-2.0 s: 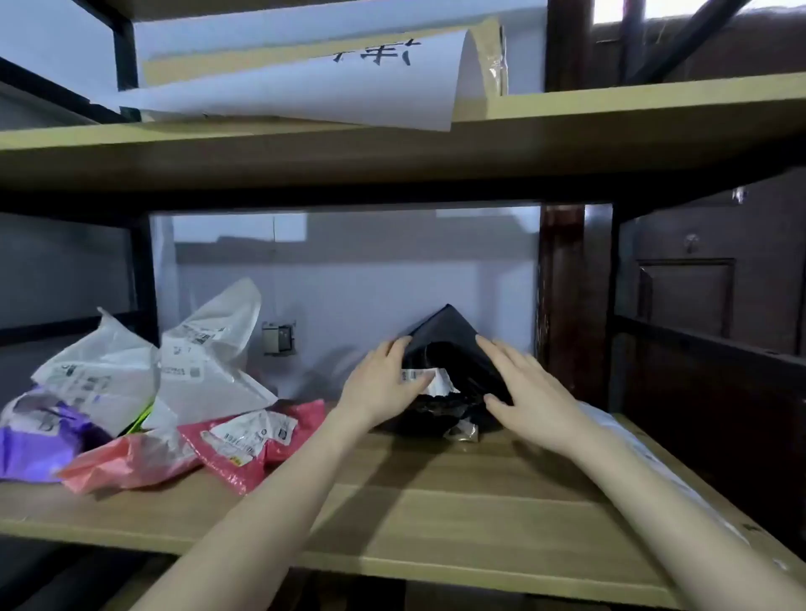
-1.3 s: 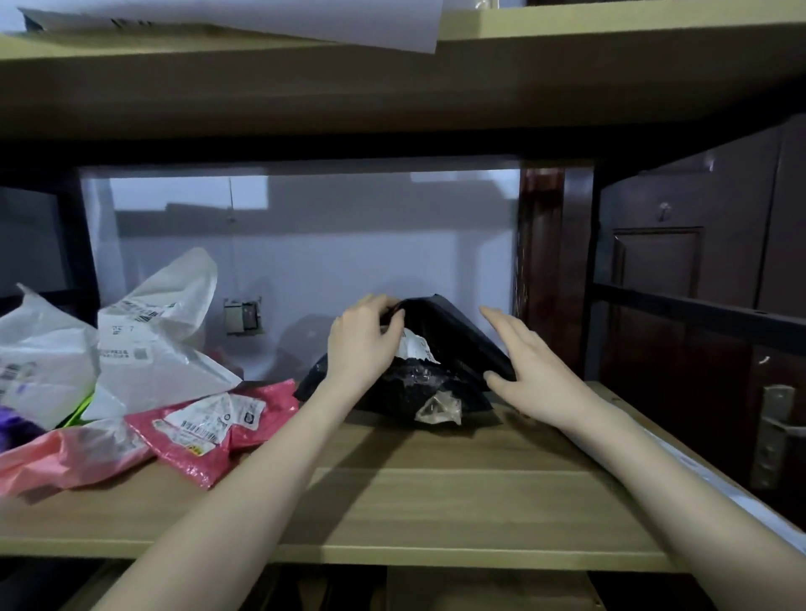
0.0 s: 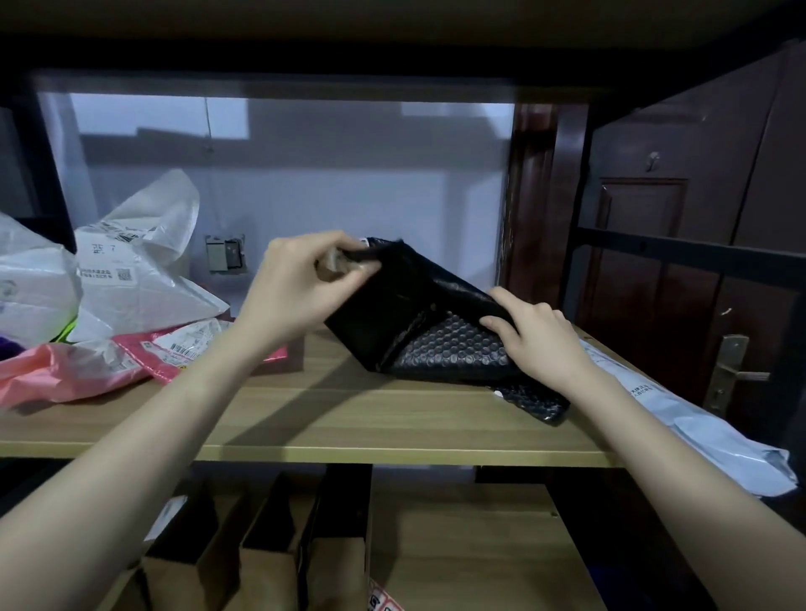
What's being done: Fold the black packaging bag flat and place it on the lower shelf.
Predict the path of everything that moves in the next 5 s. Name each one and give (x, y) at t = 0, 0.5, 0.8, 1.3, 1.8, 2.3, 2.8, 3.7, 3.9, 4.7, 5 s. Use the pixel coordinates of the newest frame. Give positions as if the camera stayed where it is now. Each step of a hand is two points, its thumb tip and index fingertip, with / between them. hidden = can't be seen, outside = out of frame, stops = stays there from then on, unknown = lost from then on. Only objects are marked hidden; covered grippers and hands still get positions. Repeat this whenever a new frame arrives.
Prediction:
black bubble mailer: (435, 321) (423, 301) (439, 293) (432, 338) (428, 321) (440, 347) (438, 355) (415, 369) (423, 372) (427, 373) (438, 366)
left hand: (375, 261)/(366, 259) (321, 212)/(318, 215) (324, 229)/(325, 228) (344, 263)/(349, 294) (406, 325)/(381, 293) (399, 383)/(386, 322) (451, 395)/(448, 337) (402, 319)/(401, 316) (405, 357)/(402, 336) (361, 353)/(325, 331) (347, 326)/(298, 283)
right hand: (481, 313)/(484, 301) (481, 304)/(489, 306) (515, 286)/(501, 281) (492, 317)/(472, 322) (425, 292)/(422, 280) (443, 346)/(433, 332) (438, 344)/(430, 336) (422, 344)/(421, 317) (413, 360)/(415, 339) (494, 358)/(516, 335) (516, 346)/(547, 287)

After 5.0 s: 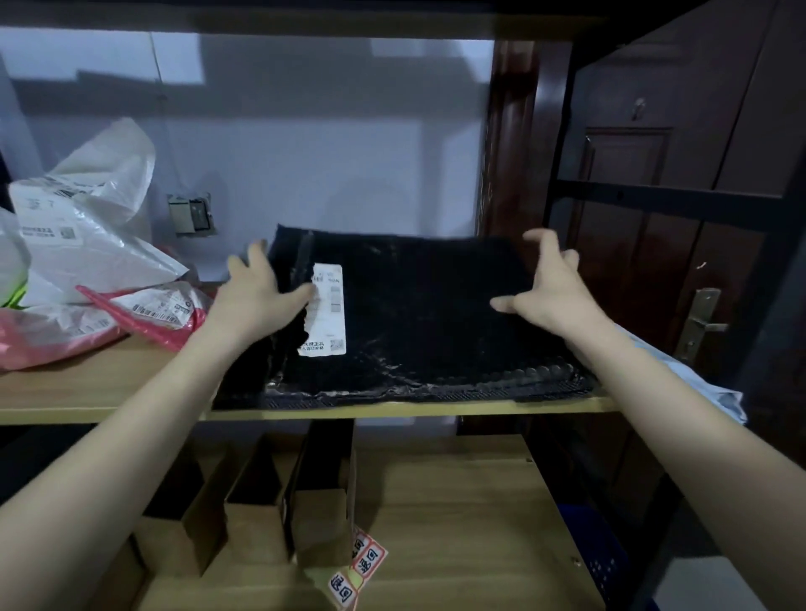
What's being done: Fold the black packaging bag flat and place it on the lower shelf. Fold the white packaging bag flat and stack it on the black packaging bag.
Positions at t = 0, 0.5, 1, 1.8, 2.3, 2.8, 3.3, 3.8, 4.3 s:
black bubble mailer: (409, 321) (420, 251) outside outside (490, 561) (476, 529) (487, 538) (380, 408) (380, 408)
left hand: (316, 283)/(263, 241) (444, 211)/(351, 69) (472, 409)/(462, 383) (397, 521)/(386, 520) (460, 589)/(433, 538) (450, 570)/(426, 525) (447, 556)/(427, 496) (473, 568)/(455, 469) (318, 427)/(301, 317)
right hand: (489, 300)/(521, 238) (583, 227)/(582, 174) (588, 360)/(554, 300) (541, 594)/(557, 512) (525, 528)/(527, 494) (471, 567)/(471, 525) (476, 555)/(472, 499) (482, 549)/(462, 463) (427, 422)/(404, 327)

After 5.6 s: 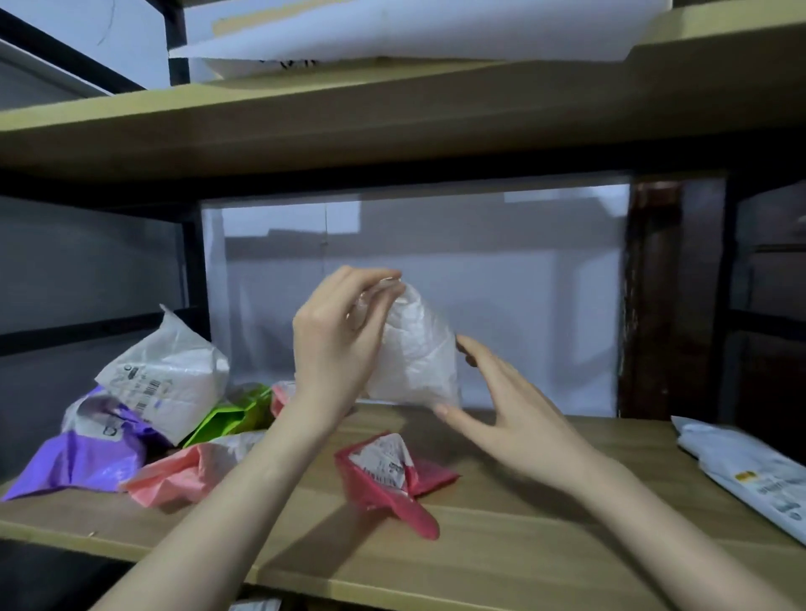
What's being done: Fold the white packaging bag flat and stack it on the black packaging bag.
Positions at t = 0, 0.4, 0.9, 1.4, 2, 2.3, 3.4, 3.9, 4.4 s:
white bubble mailer: (409, 346) (531, 388) (624, 504) (621, 552) (606, 528) (582, 523) (609, 549) outside outside
left hand: (393, 285)/(391, 280) (452, 284)/(480, 296) (596, 423)/(597, 410) (562, 479)/(569, 442) (544, 500)/(534, 484) (540, 467)/(521, 450) (602, 541)/(580, 467) outside/(649, 550) (594, 602)/(608, 539)
right hand: (434, 405)/(445, 327) (561, 387)/(585, 384) (755, 541)/(705, 538) (554, 476)/(549, 416) (571, 532)/(544, 484) (594, 487)/(574, 441) (600, 510)/(582, 481) outside/(613, 532) outside

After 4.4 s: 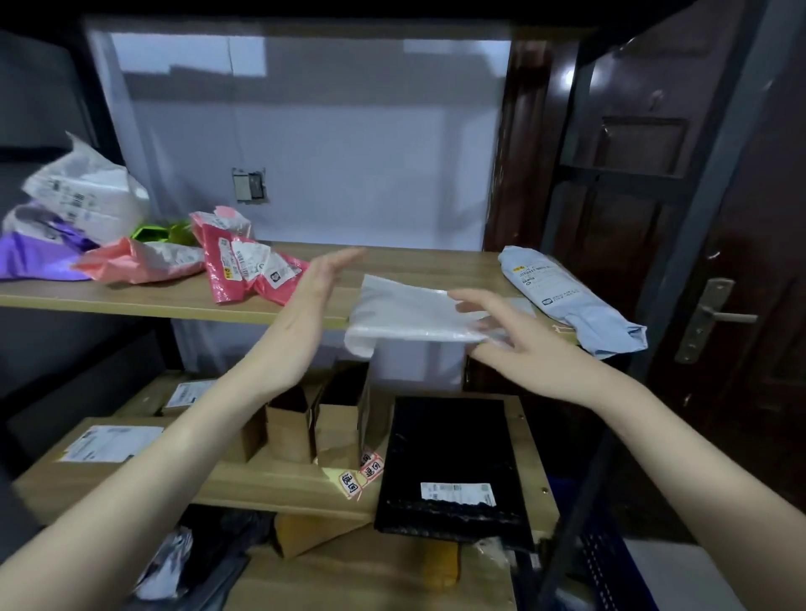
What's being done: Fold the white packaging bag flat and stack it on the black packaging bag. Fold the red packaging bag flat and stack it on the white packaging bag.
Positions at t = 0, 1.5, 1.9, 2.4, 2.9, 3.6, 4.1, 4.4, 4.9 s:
white bubble mailer: (428, 315) (446, 459) (450, 457) stops
red bubble mailer: (252, 267) (252, 267) (252, 267) (252, 267) (252, 267) (252, 267) (286, 273) (365, 243) (416, 296)
left hand: (322, 246)/(366, 252) (423, 460)/(409, 417) (424, 463)/(423, 429) (427, 460)/(429, 436) (431, 427)/(430, 386) (294, 310)/(295, 259) (251, 262)/(256, 250) (322, 233)/(329, 221) (351, 267)/(357, 237)
right hand: (467, 342)/(443, 294) (492, 471)/(488, 440) (483, 464)/(481, 441) (479, 462)/(481, 438) (459, 424)/(463, 395) (384, 334)/(376, 306) (346, 292)/(344, 265) (382, 243)/(396, 213) (463, 275)/(453, 238)

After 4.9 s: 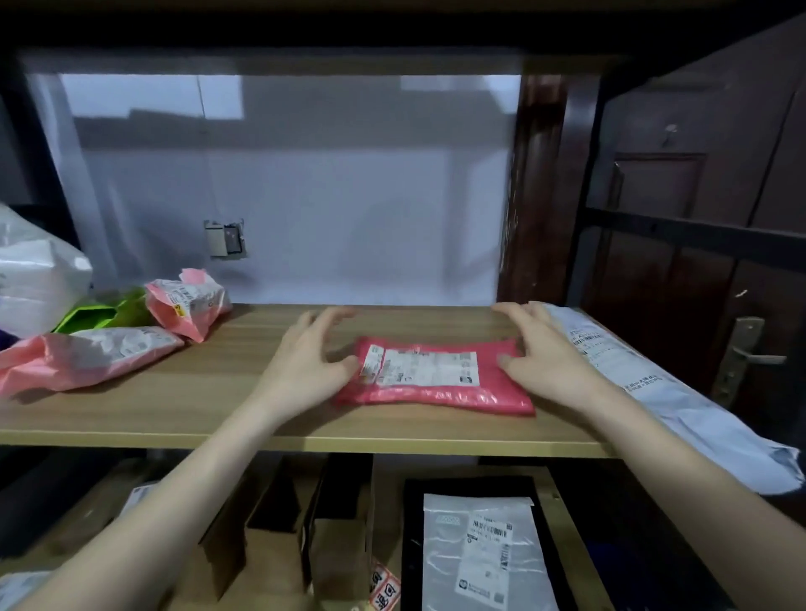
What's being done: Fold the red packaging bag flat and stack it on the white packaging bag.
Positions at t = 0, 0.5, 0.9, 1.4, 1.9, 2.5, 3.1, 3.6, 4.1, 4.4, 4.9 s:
red bubble mailer: (435, 375) (432, 386) (433, 387) (434, 385) (434, 385) (432, 384) (483, 435) outside (509, 595) (490, 554) (487, 571)
left hand: (355, 353)/(361, 312) (430, 364)/(432, 340) (429, 370)/(431, 343) (432, 376)/(428, 345) (433, 378)/(426, 346) (395, 339)/(381, 323) (423, 398)/(412, 335) (475, 610)/(472, 553) (448, 568)/(462, 529) (473, 555)/(475, 510) outside/(473, 557)
right hand: (500, 355)/(482, 306) (430, 369)/(424, 346) (433, 374)/(424, 350) (432, 381)/(426, 351) (434, 381)/(425, 353) (442, 373)/(430, 351) (519, 436)/(505, 365) (588, 594)/(585, 563) outside/(532, 586) (512, 594)/(505, 535) outside/(492, 552)

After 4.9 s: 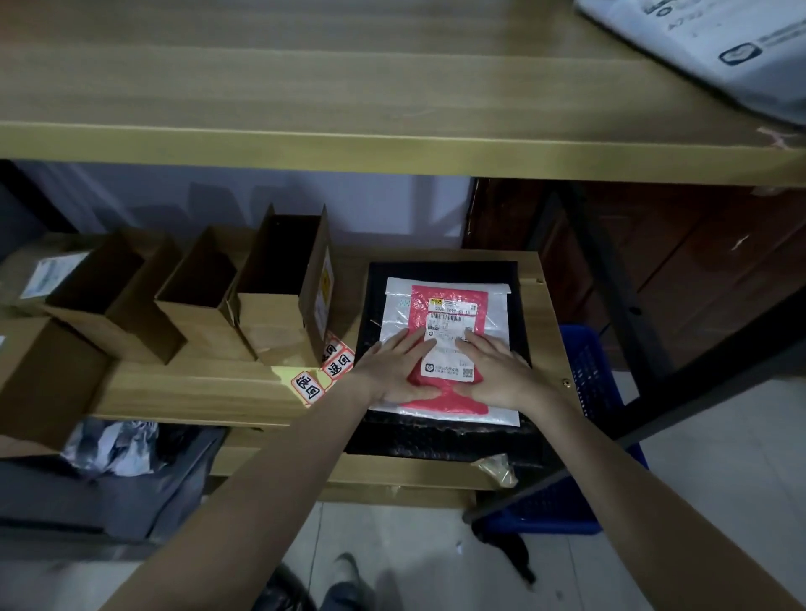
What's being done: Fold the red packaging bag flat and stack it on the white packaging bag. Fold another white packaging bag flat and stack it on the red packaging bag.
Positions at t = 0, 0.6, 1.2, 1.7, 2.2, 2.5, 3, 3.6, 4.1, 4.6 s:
white plastic packaging bag: outside outside outside outside outside outside outside outside (333, 67) (381, 18)
left hand: (441, 393)/(435, 335) (412, 379)/(410, 300) (331, 345)/(346, 151) unknown
right hand: (453, 385)/(456, 332) (454, 370)/(463, 297) (362, 332)/(326, 132) outside unknown

